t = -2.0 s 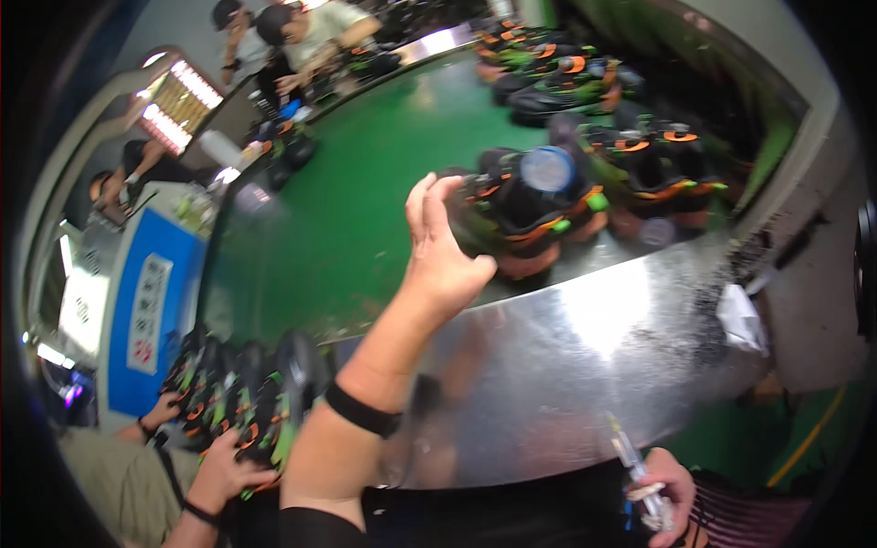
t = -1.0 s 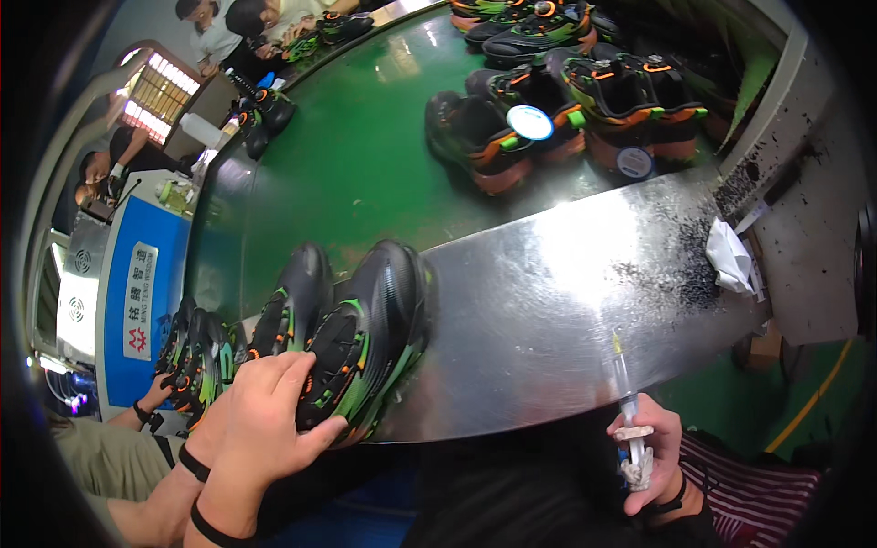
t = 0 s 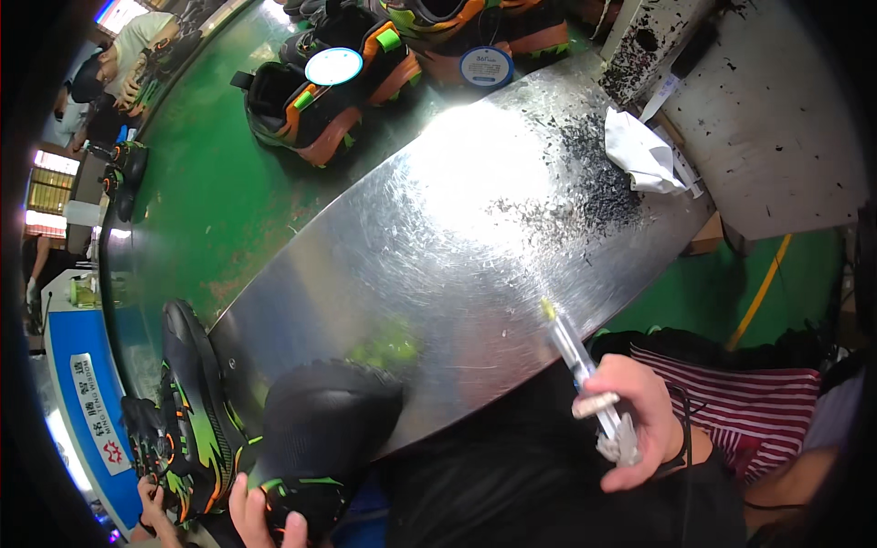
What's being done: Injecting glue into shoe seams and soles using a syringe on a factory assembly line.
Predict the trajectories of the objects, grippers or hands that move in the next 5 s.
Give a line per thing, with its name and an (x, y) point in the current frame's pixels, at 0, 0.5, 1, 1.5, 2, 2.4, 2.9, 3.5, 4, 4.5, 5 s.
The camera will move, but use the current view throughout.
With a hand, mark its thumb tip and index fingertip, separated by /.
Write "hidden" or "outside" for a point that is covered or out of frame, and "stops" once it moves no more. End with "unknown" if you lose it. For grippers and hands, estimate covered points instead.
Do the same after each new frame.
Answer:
clear glue syringe with wrapped plunger: (585, 377) (506, 483) (490, 458) (468, 435) (437, 420) (433, 421) (437, 432) (550, 392) (560, 368) (595, 375) (546, 368)
black, green and orange sneaker: (318, 452) (327, 463) (320, 458) (303, 444) (294, 411) (293, 412) (292, 401) (277, 419) (304, 386) (333, 378) hidden
left hand: (308, 526)/(297, 510) (322, 534)/(314, 525) (320, 531)/(310, 520) (304, 519)/(267, 484) (263, 484)/(230, 436) (261, 480)/(230, 430) (259, 472)/(236, 422) (231, 452)/(208, 381) (246, 480)/(220, 394) (277, 412)/(279, 370) (396, 447)/(410, 412)
right hand: (595, 492)/(588, 389) (685, 525)/(540, 511) (670, 509)/(528, 478) (620, 517)/(496, 457) (531, 534)/(458, 458) (511, 538)/(454, 456) (494, 542)/(445, 477) (563, 510)/(556, 419) (546, 472)/(555, 378) (550, 433)/(582, 324) (493, 441)/(524, 365)

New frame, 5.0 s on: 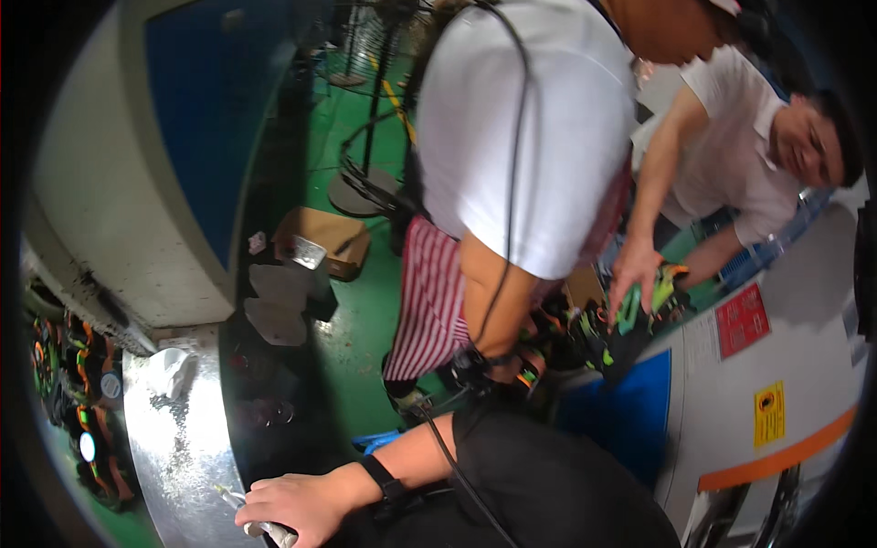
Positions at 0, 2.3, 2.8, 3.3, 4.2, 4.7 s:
clear glue syringe with wrapped plunger: (258, 518) hidden outside (271, 523) (413, 530) (437, 498)
right hand: outside/(249, 528) outside outside outside/(261, 524) outside outside/(464, 518)

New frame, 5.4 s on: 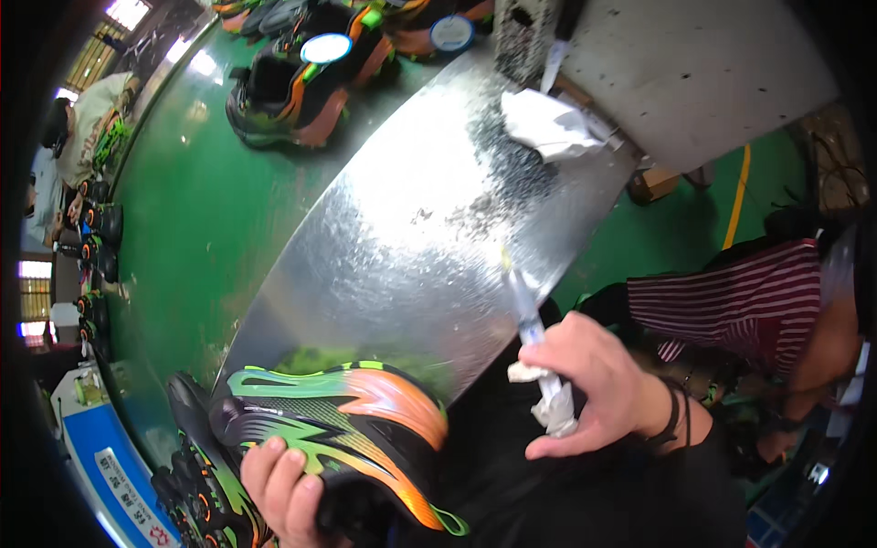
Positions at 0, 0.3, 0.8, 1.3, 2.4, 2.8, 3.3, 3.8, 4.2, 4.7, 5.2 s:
clear glue syringe with wrapped plunger: (533, 336) (533, 329) (523, 479) (490, 479) (506, 475) (516, 476) (501, 467) (472, 445) (465, 438) (471, 431) (463, 450)
black, green and orange sneaker: (343, 436) (343, 446) (348, 456) (345, 456) (351, 456) (354, 452) (358, 439) (331, 416) (326, 408) (327, 398) (325, 413)
left hand: (353, 488)/(318, 453) (379, 525)/(339, 491) (378, 516)/(354, 506) (362, 510)/(363, 512) (364, 503)/(341, 515) (375, 499)/(341, 499) (351, 475)/(309, 465) (351, 483)/(241, 411) (341, 470)/(232, 385) (337, 454)/(231, 369) (337, 460)/(250, 389)
right hand: (530, 442)/(525, 351) (534, 433)/(525, 338) (674, 519)/(560, 501) (648, 515)/(516, 492) (670, 516)/(536, 490) (658, 520)/(548, 490) (614, 536)/(535, 491) (563, 532)/(511, 475) (549, 527)/(500, 473) (552, 521)/(509, 460) (533, 540)/(499, 487)

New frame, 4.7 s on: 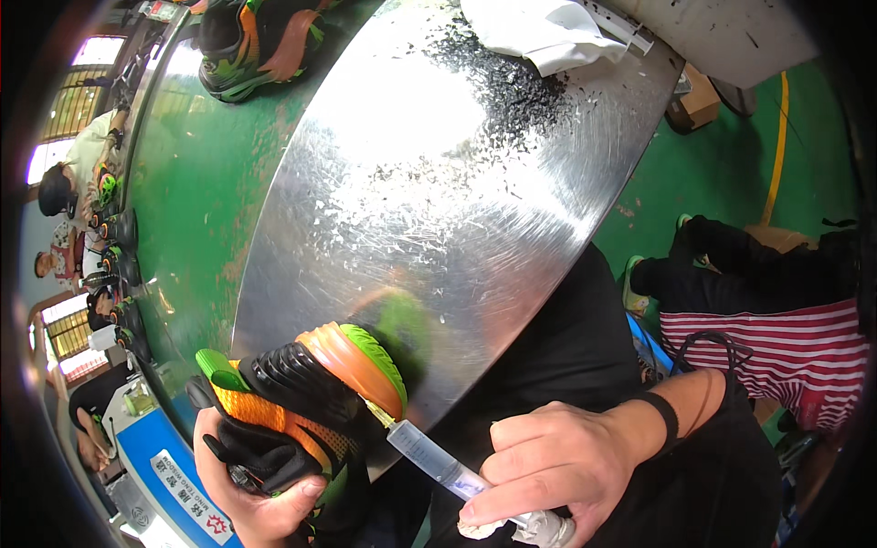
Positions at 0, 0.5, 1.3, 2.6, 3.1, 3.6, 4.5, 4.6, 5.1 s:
clear glue syringe with wrapped plunger: (449, 470) (443, 487) (522, 405) (508, 365) (559, 262) (586, 193) outside outside (425, 531)
black, green and orange sneaker: (302, 418) (297, 437) (152, 383) (178, 143) stops
black, green and orange sneaker with round tag: (200, 393) (200, 393) (200, 393) (200, 393) (200, 393) (200, 393) (266, 487) (262, 487) (272, 526)
left hand: (312, 480)/(214, 393) (312, 486)/(230, 413) (179, 447)/(141, 419) (133, 241)/(88, 174) (279, 528)/(239, 520) (309, 527)/(267, 521) (288, 510)/(235, 485) (284, 506)/(239, 481) (314, 528)/(266, 531)
right hand: outside/(483, 522) outside/(473, 542) (545, 514)/(523, 445) (549, 458)/(517, 406) (540, 335)/(533, 309) (682, 307)/(672, 298) (426, 528)/(349, 521) (438, 492)/(360, 480) outside

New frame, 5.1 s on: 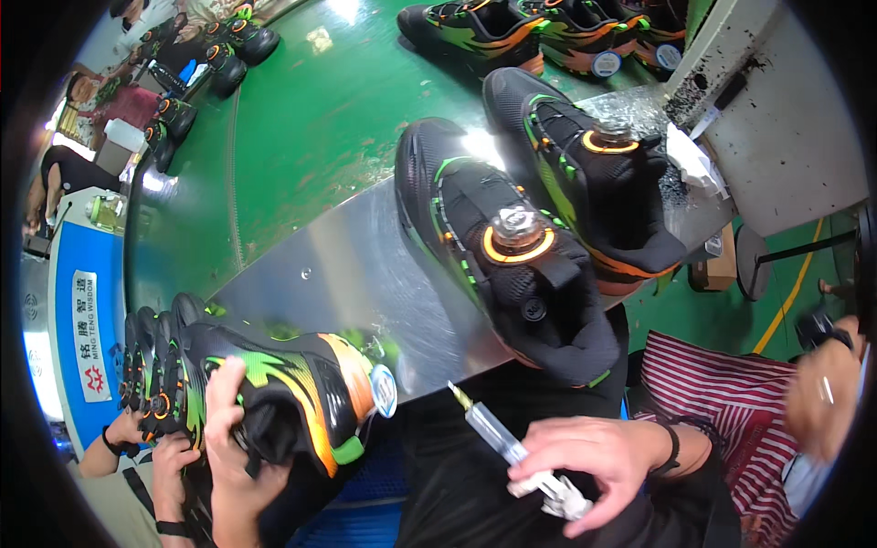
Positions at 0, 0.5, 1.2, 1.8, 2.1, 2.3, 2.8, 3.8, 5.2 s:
clear glue syringe with wrapped plunger: (504, 443) (495, 392) (450, 452) (444, 452) (449, 452) (446, 446) (421, 414) (440, 392) (377, 412)
black, green and orange sneaker with round tag: (281, 390) (297, 422) (296, 405) (299, 400) (308, 392) (313, 391) (320, 360) (278, 364) (295, 373)
left hand: (292, 432)/(242, 400) (333, 477)/(288, 456) (325, 479)/(310, 465) (322, 484)/(303, 469) (325, 476)/(295, 449) (312, 457)/(278, 426) (308, 443)/(269, 374) (260, 407)/(222, 345) (294, 427)/(255, 374)
right hand: (566, 526)/(509, 472) (532, 488)/(493, 407) (595, 529)/(471, 471) (570, 546)/(463, 474) (577, 545)/(471, 474) (585, 534)/(471, 466) (531, 510)/(432, 429) (493, 512)/(435, 424) (465, 487)/(392, 429)

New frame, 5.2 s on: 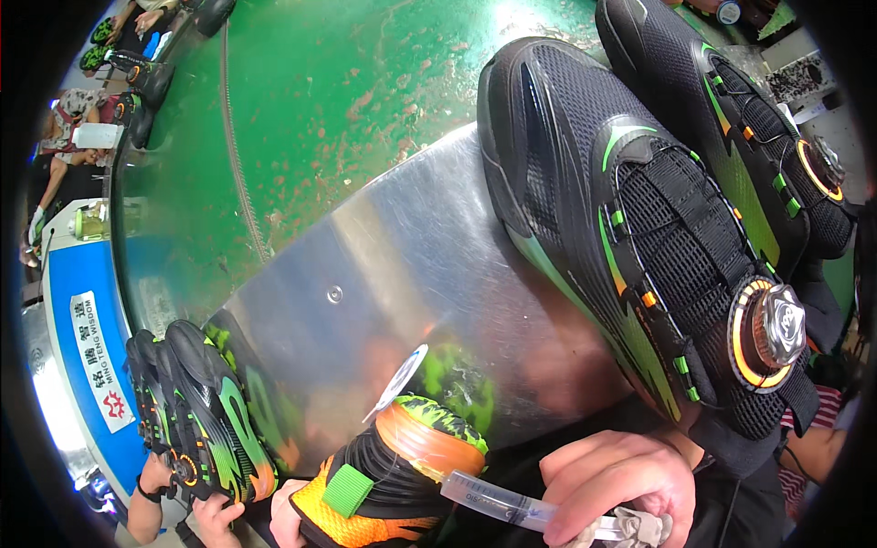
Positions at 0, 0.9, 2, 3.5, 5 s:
clear glue syringe with wrapped plunger: (518, 508) (516, 537) (517, 546) (794, 278) (793, 339)
black, green and orange sneaker with round tag: (384, 486) (374, 475) (377, 478) (387, 370) (470, 473)
left hand: (369, 497)/(298, 444) (378, 539)/(248, 457) (385, 534)/(265, 457) (354, 508)/(302, 464) outside
right hand: outside/(556, 538) outside outside (792, 317)/(790, 229) (770, 387)/(792, 314)

